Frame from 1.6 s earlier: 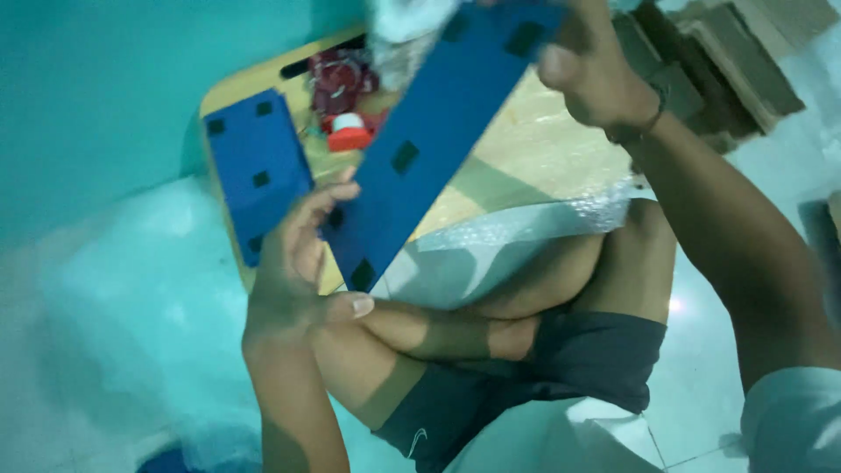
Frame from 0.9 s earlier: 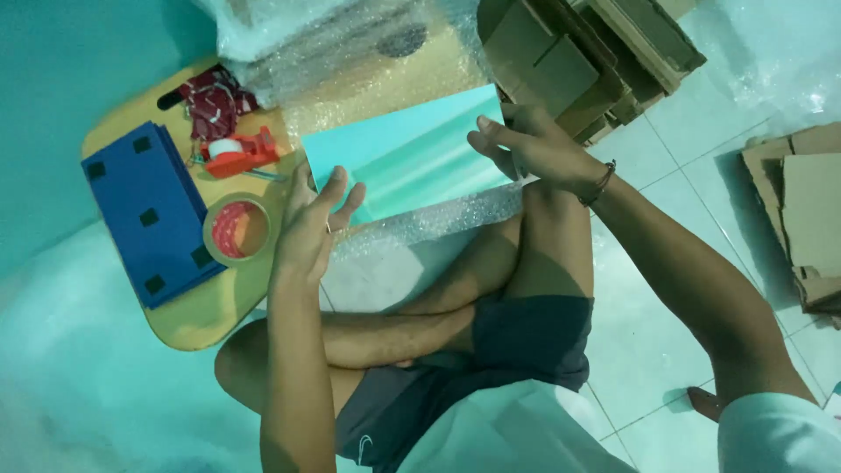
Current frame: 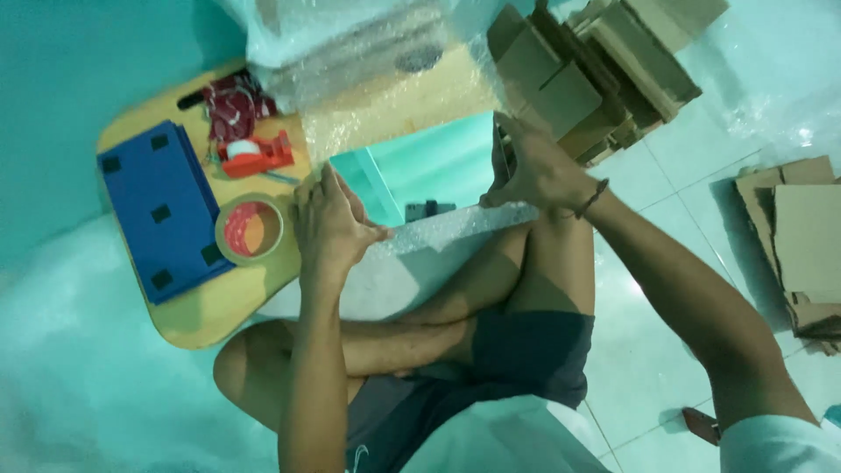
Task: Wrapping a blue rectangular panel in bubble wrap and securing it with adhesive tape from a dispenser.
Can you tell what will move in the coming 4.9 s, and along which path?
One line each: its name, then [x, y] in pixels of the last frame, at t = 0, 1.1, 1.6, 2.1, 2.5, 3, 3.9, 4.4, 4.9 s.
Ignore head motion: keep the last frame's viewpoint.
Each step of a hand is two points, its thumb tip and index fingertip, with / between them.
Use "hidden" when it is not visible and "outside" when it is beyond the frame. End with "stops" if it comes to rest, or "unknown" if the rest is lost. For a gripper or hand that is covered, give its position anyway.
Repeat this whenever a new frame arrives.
red and white cloth: [236, 105] [236, 105] [236, 105] [236, 92] [203, 85] [423, 172] [478, 139] [398, 195] [367, 172]
left hand: [390, 232]/[330, 168] [391, 231]/[327, 176] [374, 199]/[321, 166] [249, 112]/[227, 88] [198, 88]/[178, 66] [421, 202]/[415, 180] [503, 162]/[494, 143] [416, 210]/[414, 200] [382, 180]/[383, 173]
right hand: [488, 199]/[492, 107] [496, 199]/[495, 129] [504, 183]/[510, 109] [533, 224]/[552, 204] [537, 227]/[553, 209] [513, 253]/[540, 220] [499, 219]/[506, 211] [504, 195]/[509, 179] [498, 188]/[512, 165]

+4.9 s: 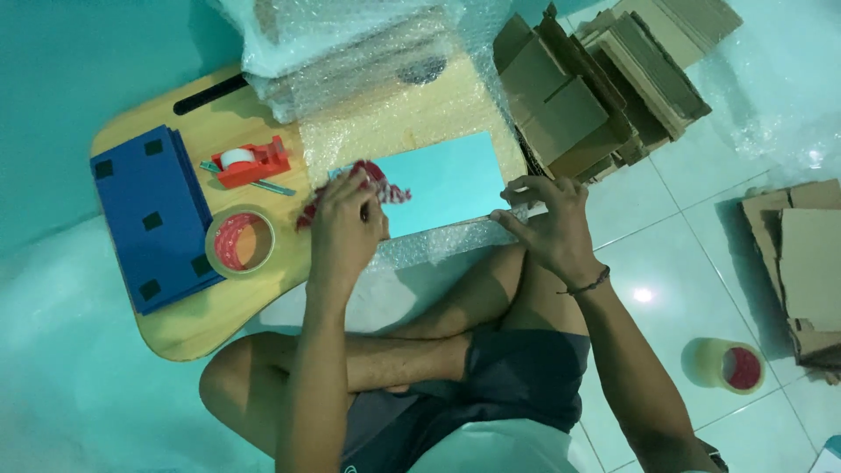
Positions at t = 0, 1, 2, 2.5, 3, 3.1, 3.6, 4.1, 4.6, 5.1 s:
red and white cloth: [356, 191] [463, 151] [359, 204] [367, 174] [458, 172] [448, 176] [449, 152] [443, 194] [356, 204] [387, 216]
left hand: [374, 197]/[376, 188] [489, 166]/[493, 147] [378, 218]/[380, 201] [391, 190]/[395, 168] [484, 194]/[494, 173] [477, 201]/[488, 184] [471, 170]/[483, 160] [461, 211]/[475, 203] [369, 209]/[378, 197] [400, 217]/[414, 209]
right hand: [493, 209]/[508, 185] [510, 209]/[519, 176] [507, 200]/[510, 182] stops

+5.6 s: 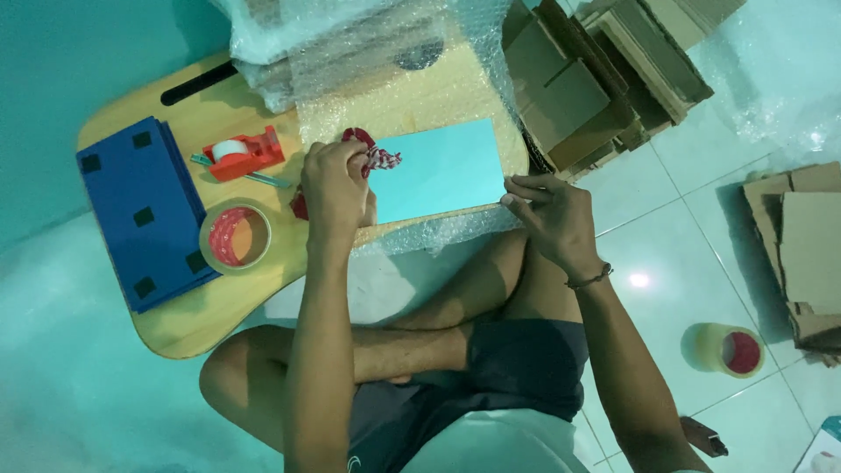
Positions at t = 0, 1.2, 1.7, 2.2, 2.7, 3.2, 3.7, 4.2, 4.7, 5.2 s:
red and white cloth: [346, 164] [463, 157] [460, 161] [422, 189] [360, 206] [372, 157] [463, 131] [447, 184] [363, 208] [348, 161]
left hand: [363, 157]/[369, 150] [498, 173]/[503, 155] [493, 162]/[501, 167] [447, 209]/[460, 199] [373, 206]/[383, 205] [401, 168]/[406, 153] [488, 137]/[496, 144] [469, 202]/[485, 196] [374, 209]/[390, 207] [359, 154]/[368, 146]
right hand: [506, 195]/[513, 179] [507, 195]/[513, 181] [506, 192]/[533, 163] [510, 194]/[539, 163] [514, 193]/[538, 169] [515, 192]/[539, 168] [514, 194]/[541, 170] [514, 194]/[538, 175] [517, 196]/[534, 178] [514, 193]/[534, 184]

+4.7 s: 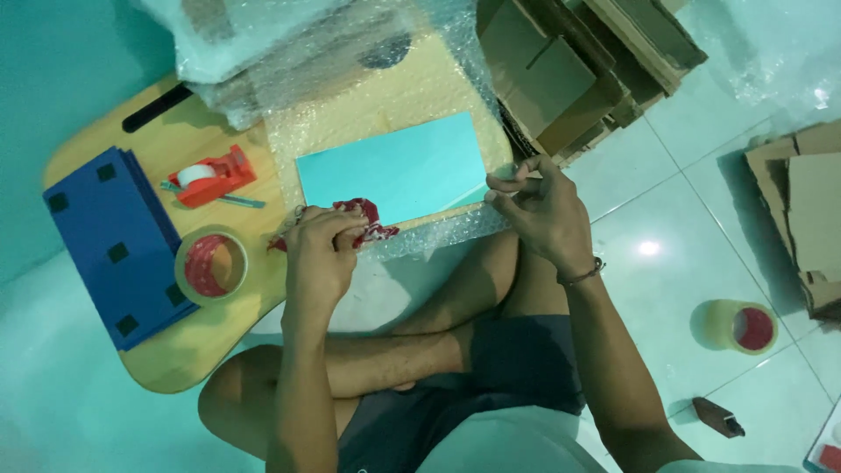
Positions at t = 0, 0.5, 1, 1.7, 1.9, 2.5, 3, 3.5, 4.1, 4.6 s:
red and white cloth: [342, 223] [325, 176] [381, 154] [447, 168] [444, 186] [355, 200] [325, 164] [361, 219] [352, 169] [421, 204]
left hand: [353, 223]/[370, 220] [336, 168]/[344, 158] [409, 157]/[415, 144] [477, 182]/[486, 172] [475, 198]/[485, 195] [372, 204]/[378, 195] [338, 151]/[341, 153] [380, 210]/[381, 207] [369, 165]/[371, 159] [436, 215]/[450, 200]
right hand: [498, 197]/[515, 177] [495, 194]/[515, 183] [500, 195]/[516, 185] [498, 196]/[518, 190] [498, 195]/[518, 186] [495, 195]/[513, 187] [497, 191]/[516, 185] [496, 197]/[515, 190] [490, 204]/[508, 200] [490, 202]/[509, 197]

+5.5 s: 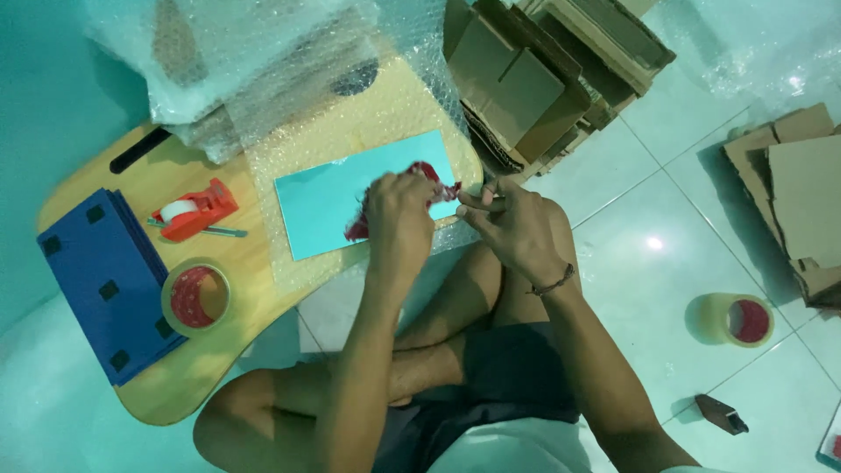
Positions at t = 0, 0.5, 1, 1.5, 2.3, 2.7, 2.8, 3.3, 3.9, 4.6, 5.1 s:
red and white cloth: [401, 198] [407, 196] [417, 176] [366, 217] [319, 185] [403, 169] [407, 166] [409, 203] [309, 232] [291, 194] [414, 171]
left hand: [424, 204]/[434, 188] [432, 193]/[441, 184] [446, 178]/[455, 169] [400, 222]/[402, 207] [346, 179]/[347, 168] [447, 145]/[447, 146] [454, 147]/[453, 146] [446, 208]/[454, 199] [326, 228]/[332, 221] [320, 192]/[316, 178] [453, 173]/[445, 158]
right hand: [466, 210]/[483, 205] [465, 211]/[484, 206] [457, 199]/[496, 196] [455, 205]/[504, 189] [454, 204]/[497, 186] stops

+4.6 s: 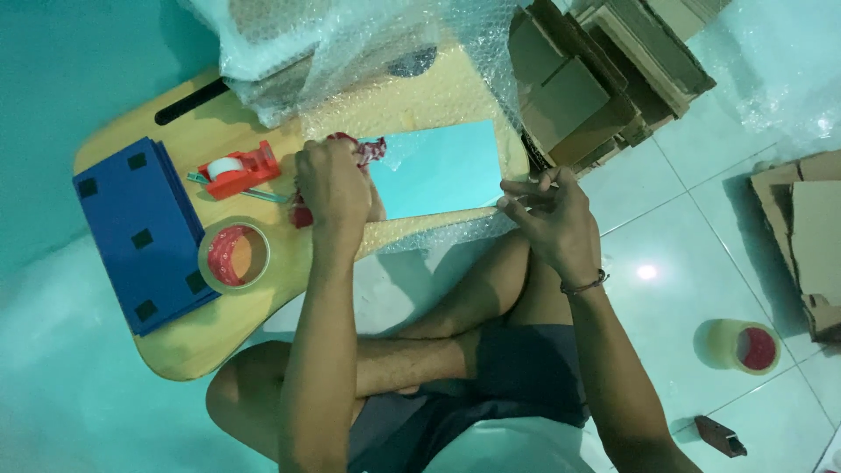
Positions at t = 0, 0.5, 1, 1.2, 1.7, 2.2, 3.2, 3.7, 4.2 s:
red and white cloth: [336, 166] [466, 159] [444, 199] [407, 205] [364, 217] [334, 176] [146, 280] [168, 243] [168, 243]
bubble wrap sheet: [407, 112] [407, 112] [407, 112] [407, 112] [407, 112] [407, 112] [407, 112] [410, 150] [393, 135]
left hand: [358, 169]/[356, 154] [495, 167]/[490, 151] [452, 209]/[463, 198] [419, 212]/[427, 203] [377, 217]/[382, 219] [337, 171]/[350, 175] [241, 213]/[237, 197] [414, 222]/[413, 211] [262, 53]/[276, 33]

